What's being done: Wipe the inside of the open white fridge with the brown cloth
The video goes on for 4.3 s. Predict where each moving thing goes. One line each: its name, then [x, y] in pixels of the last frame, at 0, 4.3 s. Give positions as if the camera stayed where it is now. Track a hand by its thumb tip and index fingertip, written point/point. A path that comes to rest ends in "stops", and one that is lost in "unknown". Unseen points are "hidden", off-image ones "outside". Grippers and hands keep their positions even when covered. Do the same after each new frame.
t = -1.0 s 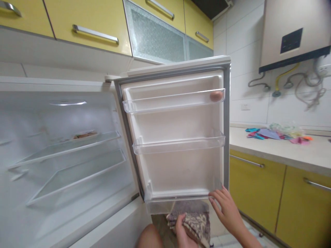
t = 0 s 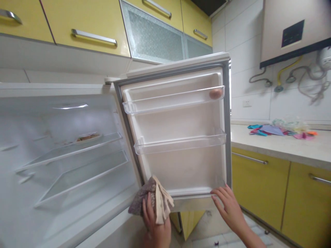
right hand: [212, 199]/[210, 196] [229, 201]/[222, 191]

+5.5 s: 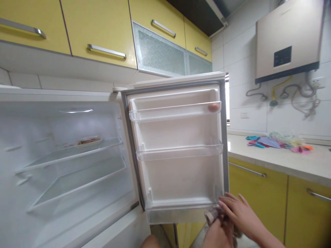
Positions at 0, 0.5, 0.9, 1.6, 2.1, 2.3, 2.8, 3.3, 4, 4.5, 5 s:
brown patterned cloth: [217, 217] [170, 215] [179, 211] [216, 209] [170, 202] [165, 200] [210, 199] [193, 206] [203, 206] [210, 206] [173, 194]
left hand: [232, 219]/[232, 215] [163, 240]/[175, 219] [172, 219]/[178, 209] [218, 216]/[214, 210] [182, 201]/[181, 196] [179, 201]/[178, 194] [202, 202]/[205, 196] [181, 206]/[186, 209] unknown
right hand: [218, 205]/[216, 204] [220, 204]/[217, 200] [224, 208]/[219, 195] [225, 209]/[219, 198] [222, 214]/[218, 207] [223, 215]/[218, 207] [223, 218]/[218, 207] [223, 219]/[219, 208] [223, 218]/[218, 210] [223, 223]/[218, 212] [222, 219]/[219, 211]

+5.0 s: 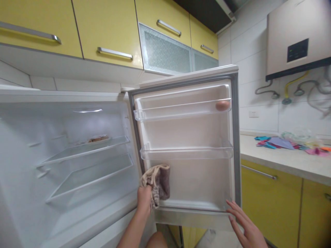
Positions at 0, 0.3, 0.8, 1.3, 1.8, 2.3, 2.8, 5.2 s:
brown patterned cloth: [179, 192] [155, 183] [200, 175] [163, 170] [193, 171] [201, 183] [165, 186] [150, 185]
right hand: [229, 220]/[226, 212] [228, 220]/[225, 213] [229, 223]/[226, 213] [228, 221]/[226, 212] [227, 222]/[225, 213] [227, 219]/[224, 211] [228, 220]/[225, 211] [222, 206]/[218, 191]

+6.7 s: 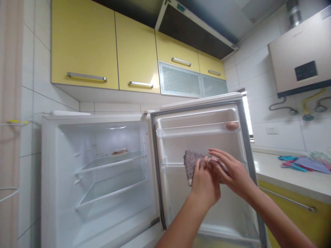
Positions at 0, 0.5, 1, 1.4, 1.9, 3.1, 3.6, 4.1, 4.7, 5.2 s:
brown patterned cloth: [199, 166] [196, 170] [177, 168] [194, 169] [229, 170] [215, 174] [214, 154] [176, 163] [200, 163] [215, 154]
left hand: [217, 184]/[221, 161] [175, 180]/[170, 163] [157, 178]/[157, 160] [166, 176]/[168, 163] [159, 178]/[166, 164] [159, 180]/[164, 164] [160, 182]/[165, 163] [162, 181]/[165, 162] [161, 183]/[165, 164] [161, 183]/[164, 164]
right hand: [214, 162]/[207, 154] [192, 172]/[196, 167] [159, 173]/[161, 165] [178, 173]/[182, 166] [216, 175]/[218, 165] [210, 175]/[202, 162] [211, 155]/[204, 148] [172, 164]/[170, 161] [199, 165]/[190, 160] [220, 153]/[210, 148]

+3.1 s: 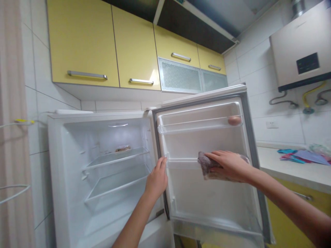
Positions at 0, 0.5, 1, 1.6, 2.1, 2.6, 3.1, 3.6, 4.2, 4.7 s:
brown patterned cloth: [217, 166] [215, 147] [179, 157] [202, 156] [216, 148] [202, 140] [178, 146] [216, 137] [192, 155] [187, 143]
right hand: [212, 167]/[204, 156] [213, 148]/[206, 142] [175, 158]/[172, 155] [201, 159]/[192, 154] [222, 146]/[211, 142] [205, 141]/[199, 134] [177, 148]/[172, 148] [221, 139]/[210, 136] [191, 156]/[187, 153] [187, 140]/[184, 134]

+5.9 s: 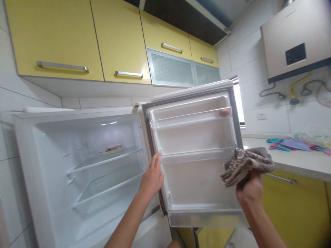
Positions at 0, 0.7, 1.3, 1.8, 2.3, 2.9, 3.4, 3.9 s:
brown patterned cloth: [247, 165] [205, 164] [177, 163] [224, 155] [198, 159] [170, 162] [214, 158] [222, 157]
left hand: [159, 171]/[161, 154] [159, 172]/[160, 154] [157, 172]/[160, 154] [159, 171]/[161, 154] [160, 170]/[163, 154] [163, 160]/[163, 155] [167, 166]/[162, 155] [166, 167]/[162, 154]

